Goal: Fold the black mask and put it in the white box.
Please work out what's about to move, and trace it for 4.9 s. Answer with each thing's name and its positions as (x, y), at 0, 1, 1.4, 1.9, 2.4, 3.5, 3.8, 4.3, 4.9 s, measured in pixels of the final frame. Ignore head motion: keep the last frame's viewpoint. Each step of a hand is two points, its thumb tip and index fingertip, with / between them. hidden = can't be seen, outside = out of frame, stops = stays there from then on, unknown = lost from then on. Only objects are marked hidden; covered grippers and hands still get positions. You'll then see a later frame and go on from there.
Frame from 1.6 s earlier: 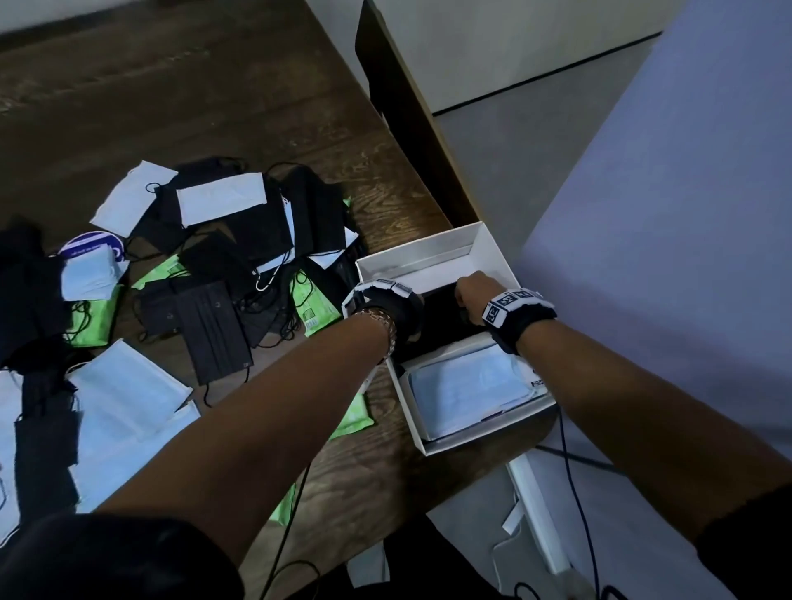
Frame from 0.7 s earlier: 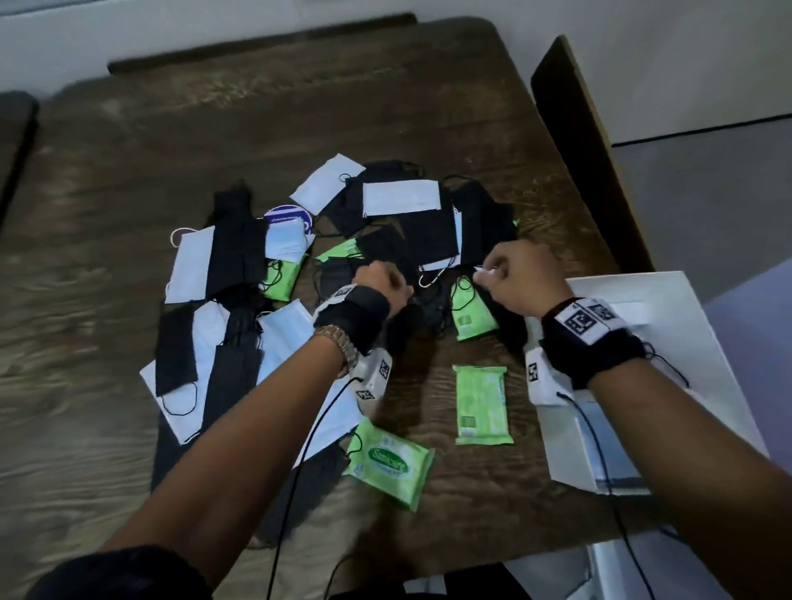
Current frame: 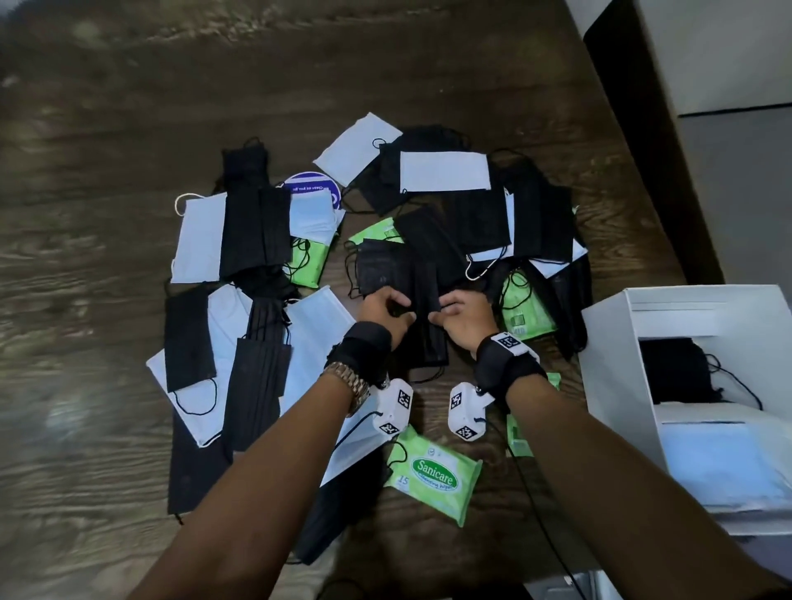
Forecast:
stack of black masks: (415, 297) (375, 279) (350, 291) (332, 301) (379, 283) (424, 316) (508, 273) (715, 338) (690, 368)
left hand: (412, 316)/(407, 309) (380, 274)/(371, 285) (347, 286)/(330, 273) (326, 293)/(328, 282) (377, 285)/(363, 269) (406, 296)/(390, 271) (474, 262)/(460, 225) (660, 334)/(664, 314) (657, 396)/(644, 383)
right hand: (429, 320)/(436, 309) (400, 314)/(392, 310) (399, 296)/(402, 278) (417, 258)/(420, 260) (385, 291)/(395, 280) (440, 305)/(441, 280) (528, 309)/(538, 299) (754, 328)/(776, 304) (703, 389)/(710, 374)

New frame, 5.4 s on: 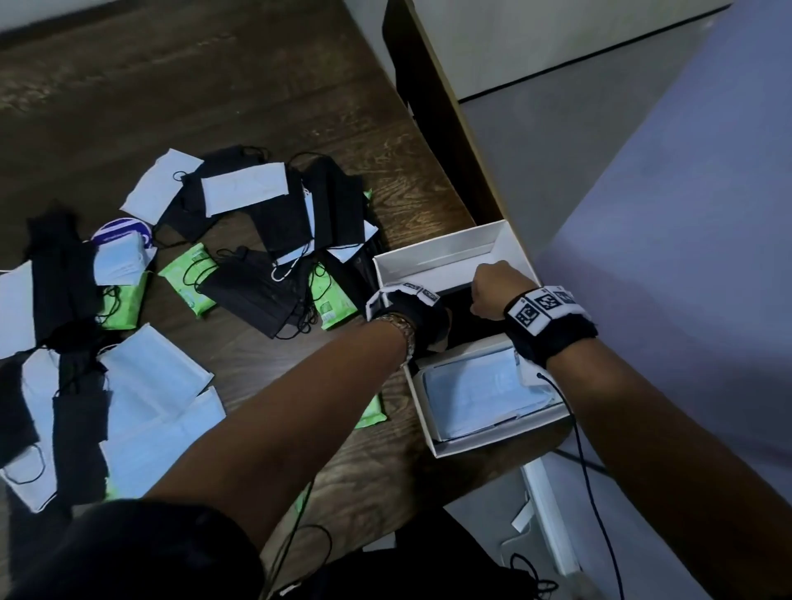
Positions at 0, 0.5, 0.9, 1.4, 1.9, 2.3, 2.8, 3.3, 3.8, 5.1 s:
stack of black masks: (460, 317) (447, 326) stops
stack of black masks: (80, 445) (80, 445) (80, 445) (96, 429) (95, 436) (62, 457) (49, 413) (89, 418) (92, 485) (124, 456)
left hand: (441, 349)/(427, 339) (413, 295)/(413, 298) (162, 371)/(161, 378) (52, 458)/(23, 453) (64, 447)/(39, 463) outside outside (38, 430)/(37, 421) (51, 503)/(54, 490) (72, 475)/(77, 460)
right hand: (480, 304)/(484, 291) (442, 298)/(449, 297) (186, 367)/(199, 364) (80, 434)/(102, 418) (83, 416)/(83, 421) (64, 410)/(88, 397) outside (77, 422)/(93, 420) (166, 576)/(153, 545) (96, 456)/(112, 452)

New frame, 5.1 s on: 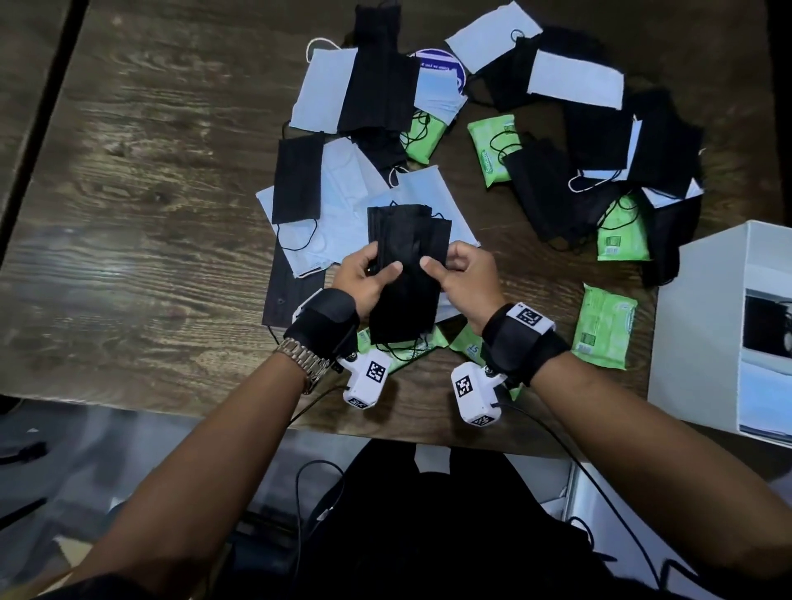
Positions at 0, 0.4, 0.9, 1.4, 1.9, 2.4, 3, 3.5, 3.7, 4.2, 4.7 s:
stack of black masks: (406, 272) (391, 271) (372, 201) (357, 191) (330, 175) (346, 231) (352, 250) (361, 264) (365, 268) (367, 259) (488, 229)
left hand: (400, 265)/(401, 254) (373, 255)/(361, 214) (303, 177)/(283, 175) (309, 184)/(297, 178) (302, 195)/(288, 182) (327, 237)/(343, 234) (343, 255)/(343, 254) (300, 302)/(265, 284) (289, 302)/(277, 294) (343, 300)/(353, 287) (473, 261)/(455, 233)
right hand: (425, 260)/(432, 264) (402, 269)/(402, 258) (380, 199)/(377, 183) (366, 193)/(361, 178) (352, 172)/(342, 154) (358, 228)/(354, 219) (362, 256)/(361, 244) (368, 269)/(366, 254) (370, 272)/(368, 256) (375, 269)/(360, 261) (491, 245)/(496, 223)

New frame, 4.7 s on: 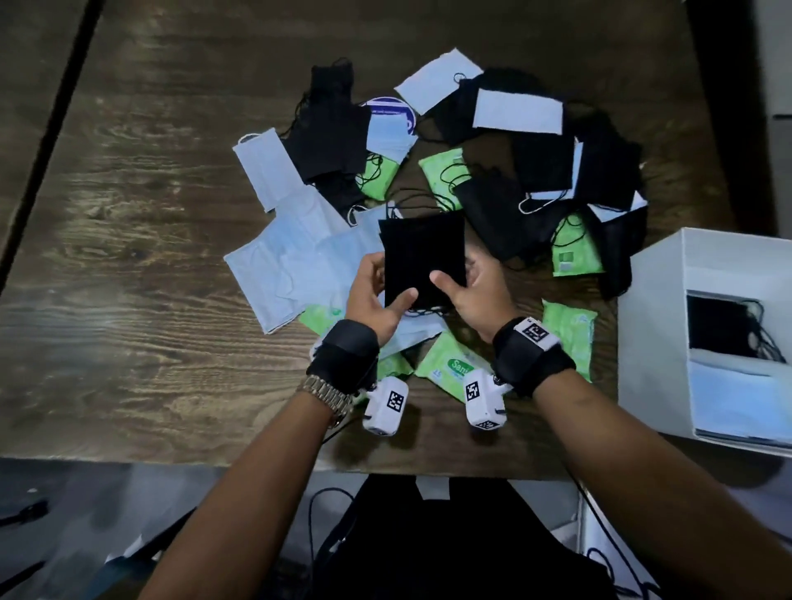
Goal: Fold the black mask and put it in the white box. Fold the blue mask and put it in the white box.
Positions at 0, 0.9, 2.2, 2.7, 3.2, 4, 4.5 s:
stack of black masks: (423, 260) (551, 263) (702, 321) (683, 320) (722, 336) (720, 328) (720, 328)
stack of blue masks: (356, 260) (356, 260) (356, 260) (356, 260) (356, 260) (356, 260) (387, 317)
left hand: (416, 290)/(397, 265) (549, 239)/(537, 214) (698, 312)/(686, 309) (656, 345)/(642, 329) (718, 320)/(715, 309) (375, 309)/(351, 269) (362, 302)/(359, 291)
right hand: (434, 274)/(437, 253) (567, 259)/(571, 233) (751, 332)/(751, 308) (725, 350)/(728, 349) (751, 315)/(751, 304) (421, 301)/(439, 289) (426, 309)/(436, 294)

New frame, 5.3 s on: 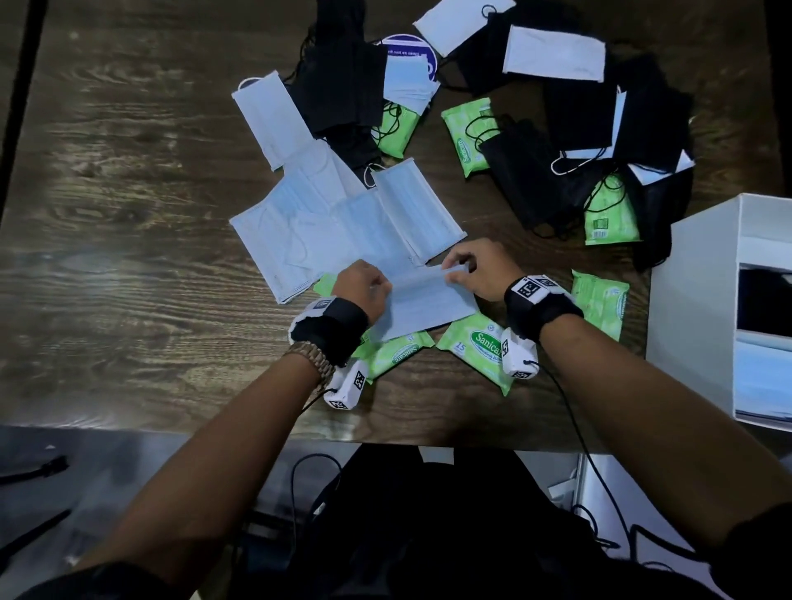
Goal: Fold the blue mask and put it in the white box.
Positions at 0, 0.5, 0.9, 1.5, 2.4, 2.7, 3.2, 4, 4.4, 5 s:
stack of blue masks: (421, 301) (429, 298) (396, 272) (370, 238) (348, 239) (348, 242) (384, 212) (472, 214) (487, 203) (522, 208)
left hand: (386, 285)/(384, 291) (416, 288)/(411, 279) (378, 282)/(408, 272) (345, 239)/(357, 226) (332, 234)/(302, 183) (317, 248)/(333, 234) (394, 205)/(377, 197) (471, 226)/(466, 199) (483, 217)/(482, 197) (516, 199)/(498, 163)
right hand: (447, 278)/(447, 272) (450, 270)/(452, 265) (434, 235)/(441, 233) (440, 234)/(434, 231) (393, 264)/(422, 239) (407, 244)/(424, 240) (392, 241)/(413, 230) (463, 248)/(477, 218) (484, 233)/(483, 209) (524, 229)/(526, 206)

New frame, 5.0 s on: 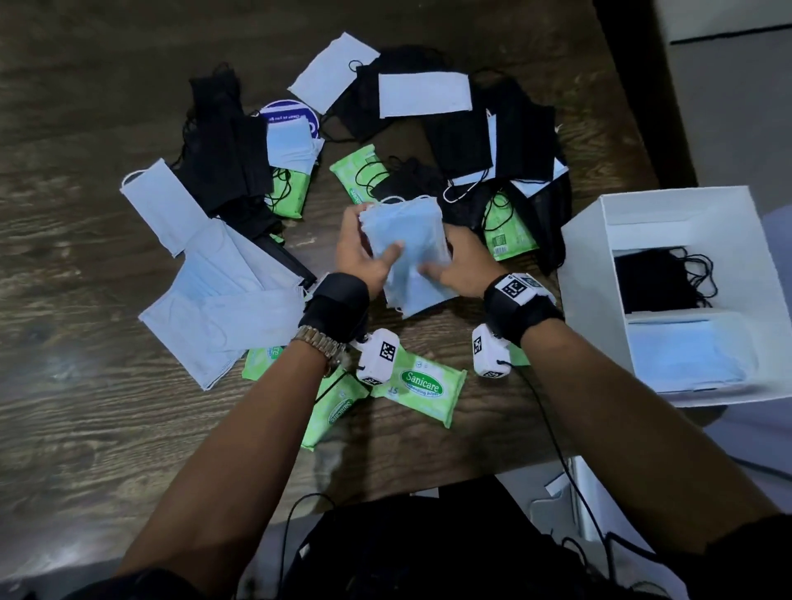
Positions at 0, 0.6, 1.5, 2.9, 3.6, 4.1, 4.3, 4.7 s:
stack of blue masks: (408, 251) (670, 237) (726, 353) (694, 365) hidden hidden hidden hidden
bunch of pale blue masks: (220, 303) (220, 303) (220, 303) (220, 303) (237, 293) (247, 304) (222, 301) (213, 313)
left hand: (400, 244)/(377, 214) (598, 239)/(607, 162) (664, 355)/(684, 317) (622, 310)/(618, 288) (248, 325)/(234, 307) (232, 335)/(196, 310) (189, 302)/(208, 320) (173, 330)/(182, 327)
right hand: (420, 267)/(419, 244) (695, 254)/(702, 220) (760, 335)/(757, 323) (666, 305)/(663, 313) (282, 315)/(288, 300) (269, 319)/(270, 299) (249, 302)/(249, 300) (202, 310)/(223, 285)

